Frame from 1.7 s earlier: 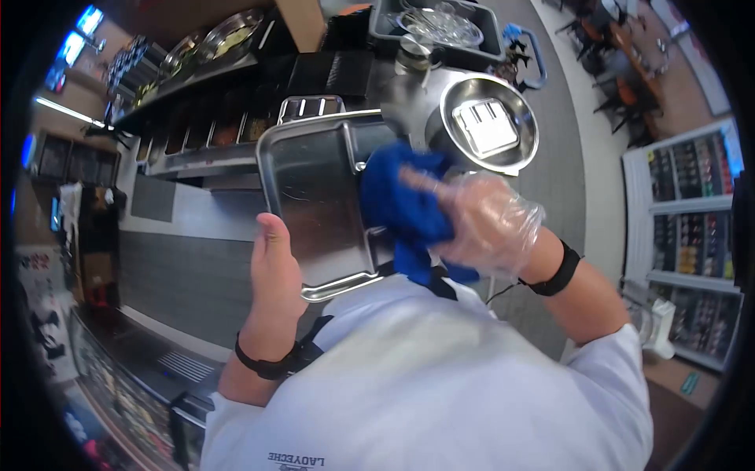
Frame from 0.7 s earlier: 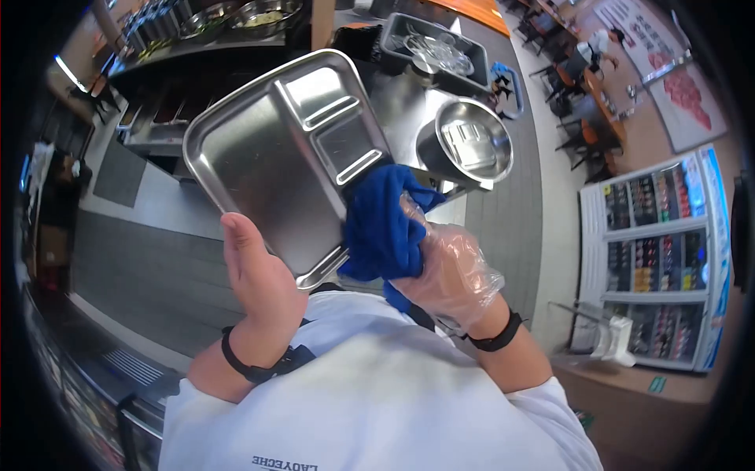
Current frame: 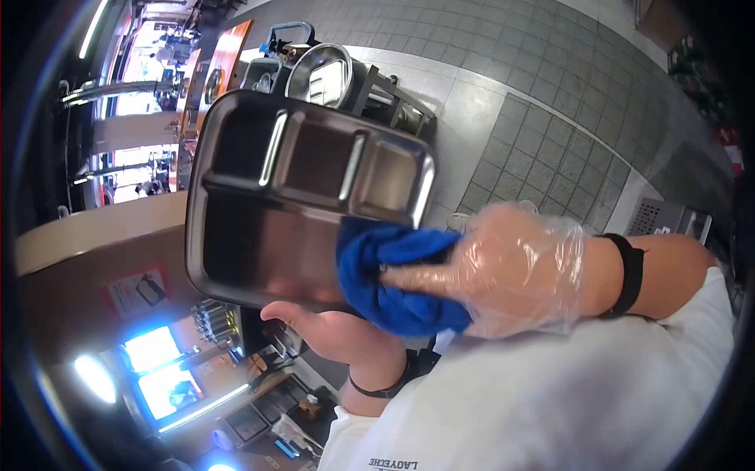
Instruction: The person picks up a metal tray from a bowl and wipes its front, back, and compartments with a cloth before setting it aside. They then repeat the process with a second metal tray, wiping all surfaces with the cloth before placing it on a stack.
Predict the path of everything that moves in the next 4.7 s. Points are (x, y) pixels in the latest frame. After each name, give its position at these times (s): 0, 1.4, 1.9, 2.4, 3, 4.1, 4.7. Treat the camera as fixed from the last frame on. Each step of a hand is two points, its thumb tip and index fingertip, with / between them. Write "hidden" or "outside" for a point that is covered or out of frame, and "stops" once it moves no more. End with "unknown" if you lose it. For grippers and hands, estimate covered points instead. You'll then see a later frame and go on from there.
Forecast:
steel compartment tray: (307, 206) (257, 243) (255, 225) (251, 171) (244, 108) (277, 197) (292, 220)
blue cloth: (395, 273) (262, 257) (242, 201) (240, 135) (262, 53) (264, 151) (263, 179)
left hand: (260, 306)/(287, 252) (229, 289)/(249, 270) (224, 245)/(251, 231) (223, 200)/(238, 186) (233, 136)/(242, 139) (264, 214)/(276, 202) (263, 200)/(267, 199)
right hand: (464, 303)/(390, 263) (278, 251)/(251, 240) (254, 211)/(240, 201) (251, 170)/(221, 130) (262, 55)/(258, 65) (263, 158)/(257, 153) (263, 182)/(252, 172)

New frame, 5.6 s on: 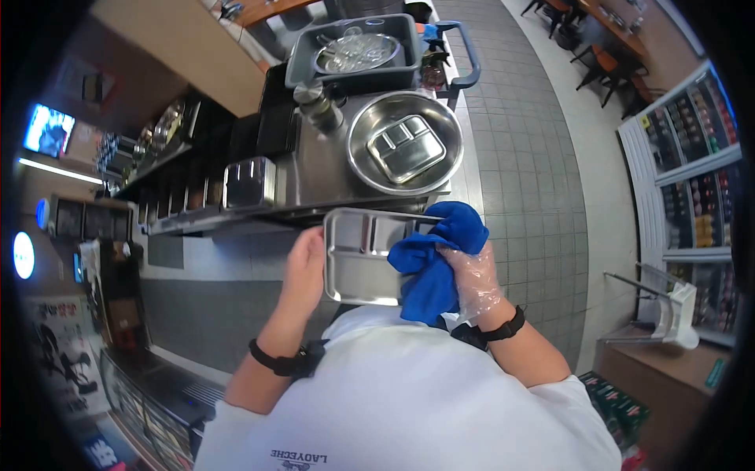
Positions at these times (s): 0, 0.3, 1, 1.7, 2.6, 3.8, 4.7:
steel compartment tray: (380, 257) (360, 263) (204, 291) (195, 297) (245, 205) (190, 164) (240, 230)
blue cloth: (436, 257) (419, 254) (225, 293) (201, 296) (304, 213) (214, 166) (241, 135)
left hand: (325, 236)/(336, 243) (316, 240)/(321, 247) (186, 287)/(194, 284) (187, 281)/(189, 288) (199, 227)/(219, 213) (175, 183)/(188, 180) (221, 188)/(231, 192)
right hand: (433, 251)/(433, 216) (414, 274)/(409, 231) (219, 298)/(217, 269) (200, 305)/(196, 268) (299, 201)/(300, 180) (213, 169)/(215, 153) (236, 140)/(253, 144)

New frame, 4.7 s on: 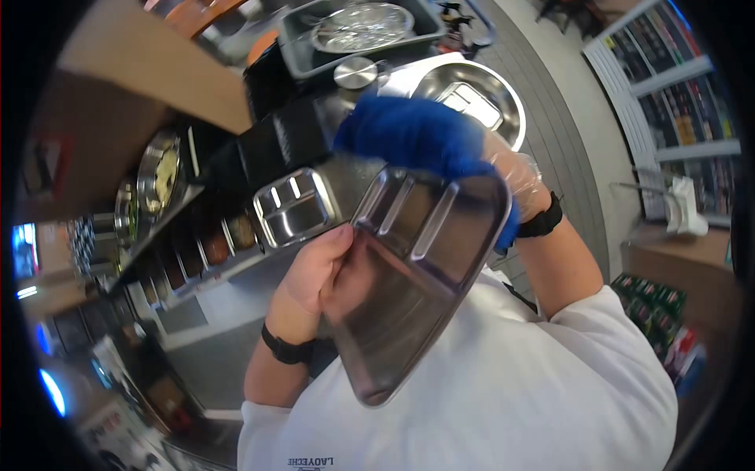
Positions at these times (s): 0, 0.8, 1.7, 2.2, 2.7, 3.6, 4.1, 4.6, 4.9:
steel compartment tray: (407, 271) (487, 174) (420, 232) (330, 255) (272, 251) (268, 213) (285, 212) (289, 209) (293, 205)
blue cloth: (415, 138) (554, 119) (387, 169) (341, 244) (315, 287) (491, 219) (508, 234) (480, 253) (508, 252)
left hand: (337, 227)/(360, 226) (474, 194)/(454, 158) (409, 250)/(395, 225) (319, 275)/(315, 249) (269, 277)/(268, 250) (278, 242)/(281, 218) (297, 234)/(302, 214) (307, 239)/(303, 214) (306, 239)/(304, 213)
right hand: (442, 148)/(422, 150) (557, 120)/(556, 95) (407, 185)/(392, 161) (366, 232)/(343, 227) (332, 277)/(307, 271) (497, 217)/(493, 193) (512, 235)/(509, 214) (485, 252)/(484, 230) (518, 247)/(522, 229)

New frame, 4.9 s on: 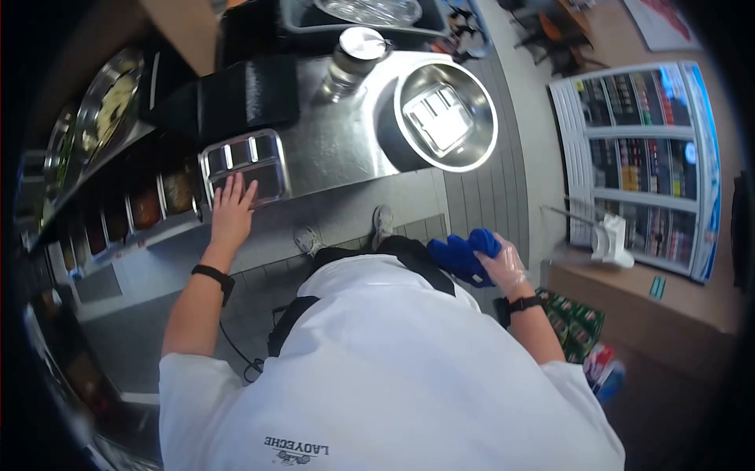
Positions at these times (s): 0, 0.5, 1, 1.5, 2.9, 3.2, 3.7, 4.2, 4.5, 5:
blue cloth: (466, 256) (495, 251) (521, 195) (525, 224) (520, 208) (516, 209) (515, 203) (540, 150) (532, 168) (499, 211)
steel compartment tray: (439, 119) (439, 119) (443, 120) (425, 126) (421, 133) (414, 130) (436, 119) (537, 119) (487, 157) (424, 205)
left hand: (250, 212)/(254, 182) (305, 184)/(303, 164) (434, 126)/(424, 107) (416, 122)/(406, 101) (419, 120)/(399, 109) (404, 121)/(384, 122) (424, 110)/(418, 109) (543, 131)/(552, 132) (515, 186)/(519, 190) (396, 263)/(389, 219)
right hand: (478, 252)/(482, 236) (497, 247)/(499, 241) (523, 196)/(521, 193) (526, 225)/(525, 225) (521, 209)/(519, 209) (518, 211)/(516, 211) (518, 203)/(514, 200) (547, 139)/(532, 137) (538, 159)/(512, 147) (494, 216)/(478, 177)

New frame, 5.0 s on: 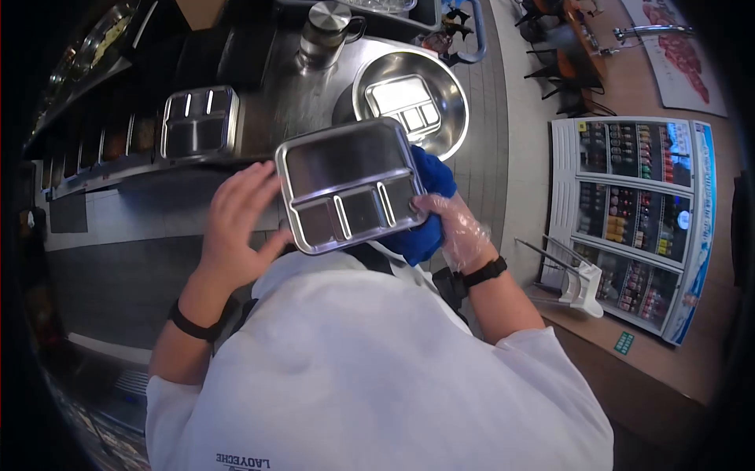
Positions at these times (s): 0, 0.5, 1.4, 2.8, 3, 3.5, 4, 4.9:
blue cloth: (427, 200) (451, 236) (431, 221) (341, 320) (374, 309) (437, 299) (433, 300) (308, 339)
steel compartment tray: (350, 184) (392, 234) (446, 222) (331, 314) (369, 308) (410, 302) (406, 315) (293, 338)
left hand: (281, 225)/(276, 170) (336, 240)/(355, 224) (417, 240)/(414, 211) (318, 334)/(316, 301) (354, 328)/(355, 294) (408, 330)/(403, 291) (403, 349)/(390, 316) (315, 360)/(307, 330)
right hand: (417, 202)/(412, 159) (457, 205)/(437, 198) (434, 250)/(440, 229) (340, 327)/(331, 294) (372, 315)/(379, 290) (431, 312)/(442, 291) (425, 325)/(423, 316) (307, 338)/(285, 338)

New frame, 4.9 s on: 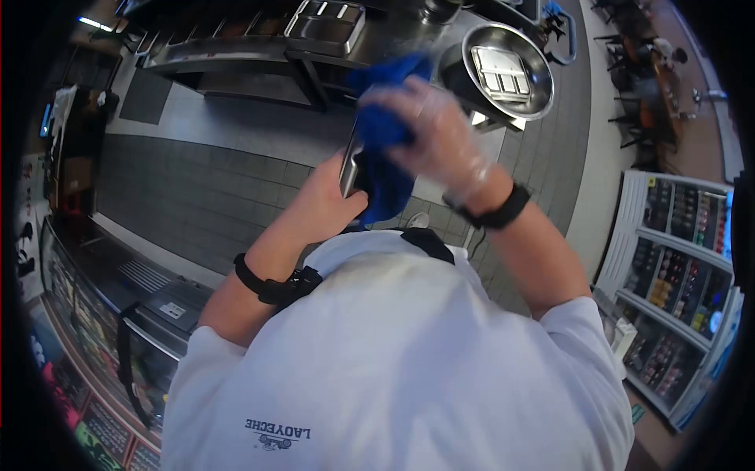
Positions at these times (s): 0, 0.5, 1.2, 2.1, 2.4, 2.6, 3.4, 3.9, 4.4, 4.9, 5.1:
blue cloth: (383, 135) (336, 105) (435, 154) (501, 206) (496, 255) (463, 227) (310, 208) (390, 166) (502, 124) (497, 126) (497, 110)
steel compartment tray: (356, 162) (328, 151) (402, 141) (479, 225) (477, 223) (438, 228) (295, 202) (367, 157) (467, 111) (492, 105) (462, 99)
left hand: (366, 200)/(374, 162) (329, 183)/(345, 145) (382, 164)/(390, 131) (472, 240)/(479, 201) (461, 241)/(469, 211) (429, 244)/(439, 210) (281, 225)/(285, 203) (353, 201)/(351, 171) (471, 149)/(455, 120) (488, 137)/(477, 110) (465, 133)/(451, 107)
right hand: (379, 146)/(366, 111) (353, 128)/(329, 99) (416, 201)/(414, 154) (491, 263)/(506, 202) (503, 284)/(487, 245) (463, 259)/(457, 196) (311, 237)/(299, 200) (378, 198)/(385, 165) (489, 159)/(501, 125) (499, 165)/(508, 130) (489, 146)/(495, 112)

